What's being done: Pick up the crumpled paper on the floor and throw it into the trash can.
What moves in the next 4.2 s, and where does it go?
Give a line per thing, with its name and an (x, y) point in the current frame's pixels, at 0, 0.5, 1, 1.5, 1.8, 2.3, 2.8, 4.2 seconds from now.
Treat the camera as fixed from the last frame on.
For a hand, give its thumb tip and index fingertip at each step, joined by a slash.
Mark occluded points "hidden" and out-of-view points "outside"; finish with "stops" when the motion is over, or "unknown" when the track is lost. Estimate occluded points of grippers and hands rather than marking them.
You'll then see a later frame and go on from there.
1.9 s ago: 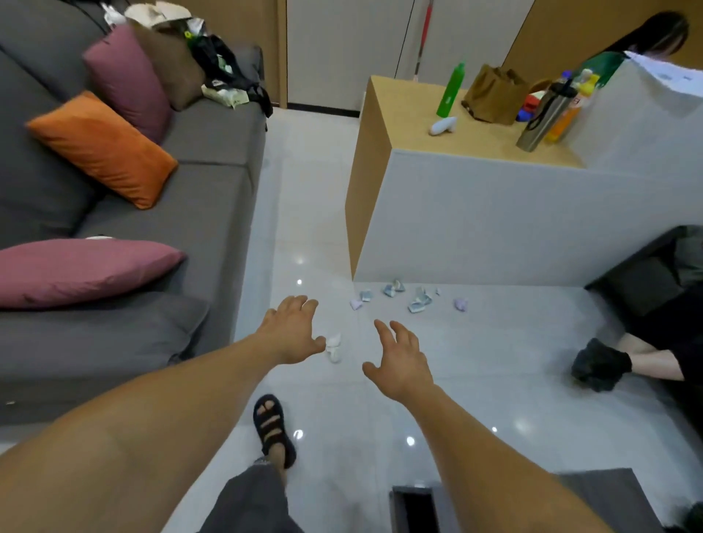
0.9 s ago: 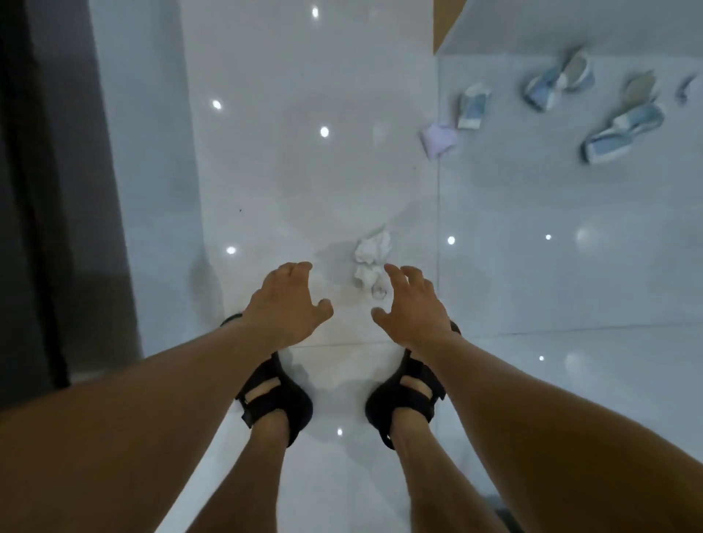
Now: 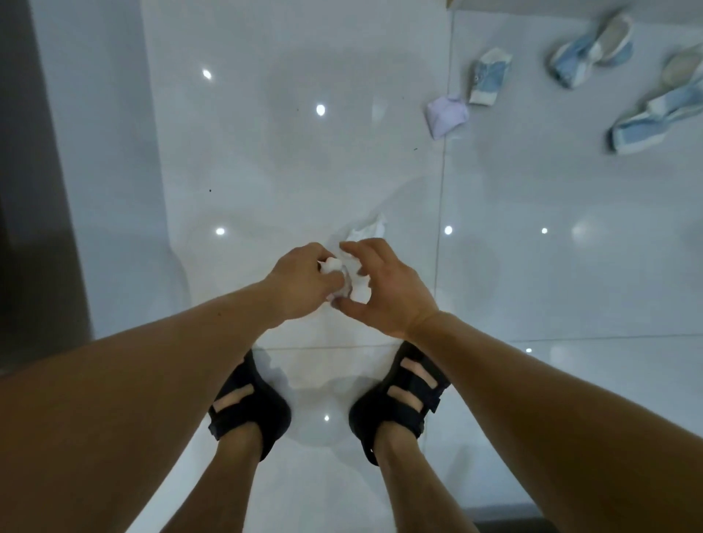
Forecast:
crumpled white paper: (336, 277) (276, 266) outside hidden hidden hidden hidden hidden
crumpled white paper: (367, 231) (338, 260) (196, 51) hidden hidden hidden hidden hidden
left hand: (344, 276)/(337, 265) (277, 273)/(280, 255) unknown
right hand: (333, 300)/(342, 245) (348, 262)/(335, 246) (189, 53)/outside unknown

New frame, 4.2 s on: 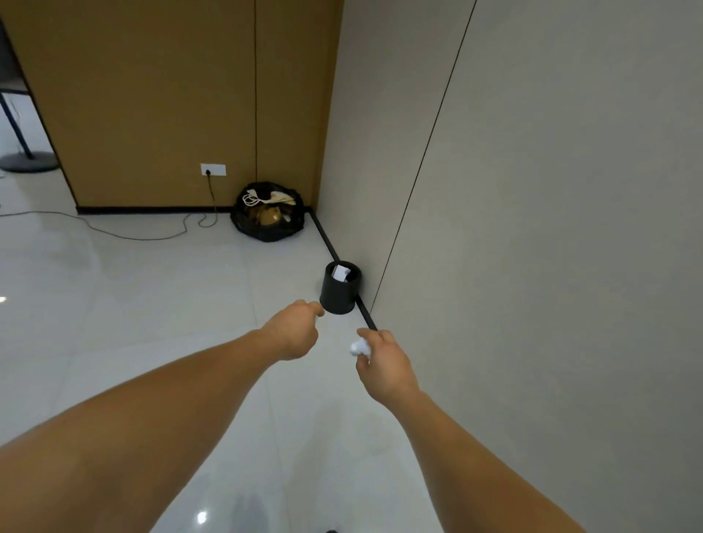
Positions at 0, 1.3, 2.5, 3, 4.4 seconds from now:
crumpled white paper: hidden (345, 177) hidden (343, 246) hidden
crumpled white paper: (360, 348) (361, 198) (345, 276) (345, 276) hidden
left hand: (306, 321)/(320, 306) (342, 180)/(347, 178) (338, 273)/(341, 269) (345, 246)/(345, 240) (380, 269)/(410, 274)
right hand: (364, 352)/(360, 328) (362, 201)/(362, 196) (344, 276)/(350, 271) (350, 255)/(358, 250) (350, 293)/(367, 306)

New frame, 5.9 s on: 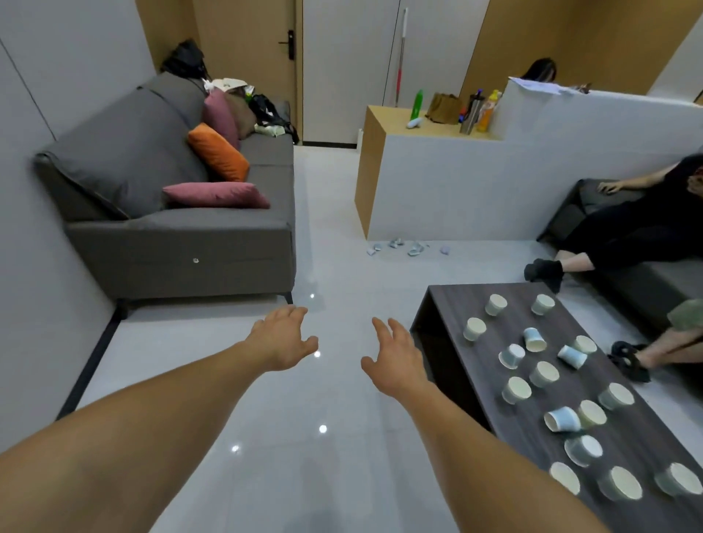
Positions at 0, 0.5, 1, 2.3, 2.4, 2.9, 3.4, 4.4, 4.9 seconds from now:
crumpled lilac paper: (371, 252) (371, 252) (371, 252) (371, 252) (371, 252) (371, 252) (371, 252) (361, 239) (356, 232)
crushed blue-and-white paper cup: (377, 247) (377, 247) (377, 247) (377, 247) (377, 247) (377, 247) (377, 247) (350, 262) (340, 240)
left hand: (316, 337)/(303, 307) (354, 231)/(345, 217) (376, 181)/(369, 172) (372, 164)/(363, 165) (372, 173)/(362, 175) (369, 233)/(362, 234) (371, 244)/(364, 247) (351, 257)/(347, 258) (342, 233)/(335, 235)
right hand: (366, 354)/(379, 316) (378, 253)/(387, 232) (395, 201)/(403, 186) (387, 170)/(385, 164) (388, 178)/(384, 173) (379, 238)/(374, 233) (376, 251)/(372, 247) (360, 257)/(355, 256) (355, 231)/(353, 232)

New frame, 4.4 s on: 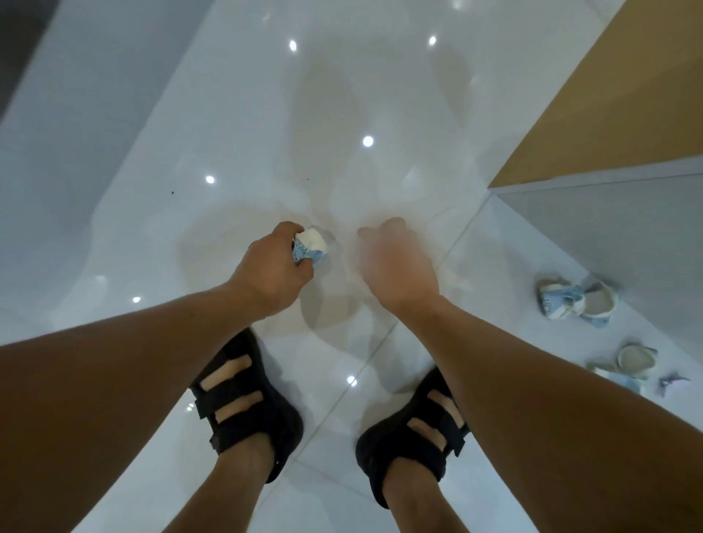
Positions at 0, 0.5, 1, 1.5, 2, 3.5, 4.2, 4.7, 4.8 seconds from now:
crumpled lilac paper: (395, 260) (353, 250) hidden hidden hidden hidden hidden hidden hidden
crushed blue-and-white paper cup: (310, 245) (194, 212) hidden hidden hidden hidden hidden hidden hidden
left hand: (309, 256)/(301, 229) (153, 229)/(139, 161) unknown
right hand: (367, 258)/(364, 229) (347, 252)/(337, 223) unknown

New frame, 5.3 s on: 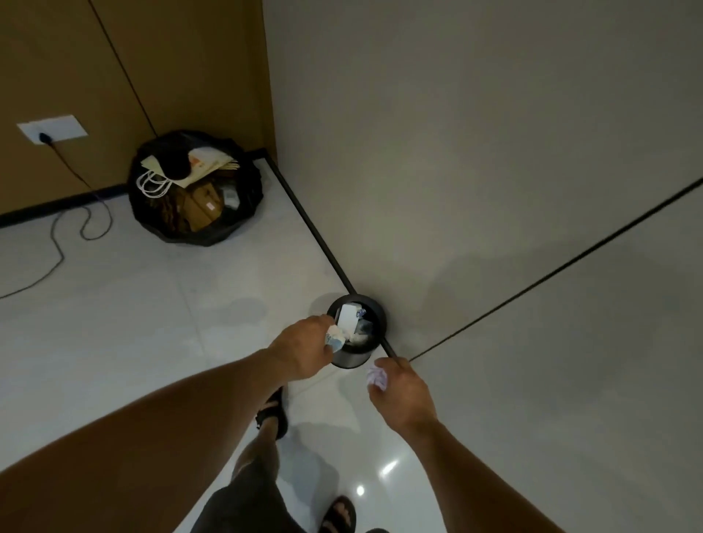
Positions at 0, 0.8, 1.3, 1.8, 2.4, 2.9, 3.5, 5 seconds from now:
crumpled lilac paper: (377, 378) (364, 322) (361, 324) hidden hidden hidden hidden hidden
crushed blue-and-white paper cup: (335, 339) (354, 321) (350, 323) hidden hidden hidden hidden hidden
left hand: (333, 346)/(330, 321) (352, 324)/(355, 312) (347, 329)/(349, 303) (353, 306)/(356, 273) (458, 409)/(510, 375) outside unknown
right hand: (371, 382)/(370, 371) (362, 321)/(365, 316) (363, 329)/(369, 312) (376, 311)/(400, 304) (464, 479)/(522, 512) outside unknown

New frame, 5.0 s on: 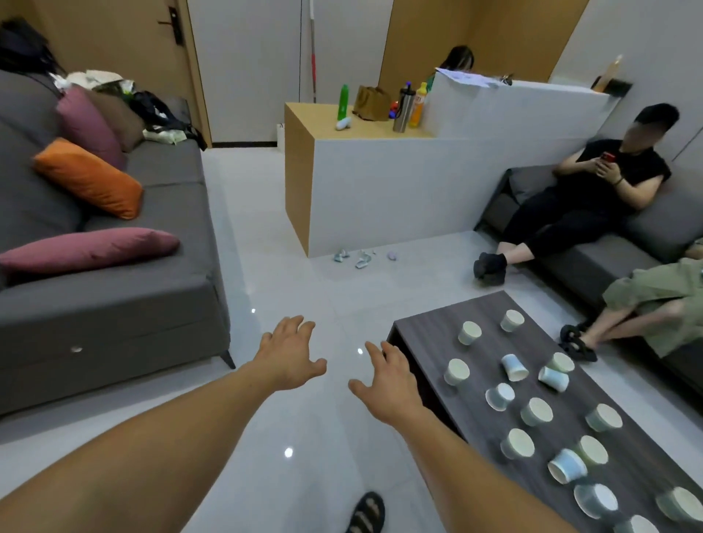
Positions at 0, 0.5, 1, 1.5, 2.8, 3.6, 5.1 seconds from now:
crushed blue-and-white paper cup: (337, 258) (337, 258) (337, 258) (337, 258) (339, 260) (332, 266) (311, 193)
crushed blue-and-white paper cup: (344, 254) (344, 254) (344, 254) (344, 254) (344, 254) (345, 255) (313, 189)
left hand: (325, 359)/(309, 318) (348, 237)/(333, 218) (340, 183)/(331, 172) (348, 175)/(338, 169) (333, 262)/(324, 265) (331, 265)/(329, 266) (310, 193)/(302, 197)
right hand: (350, 376)/(371, 339) (373, 247)/(384, 228) (359, 198)/(369, 188) (364, 184)/(367, 177) (340, 264)/(336, 258) (344, 258)/(341, 251) (318, 190)/(302, 185)

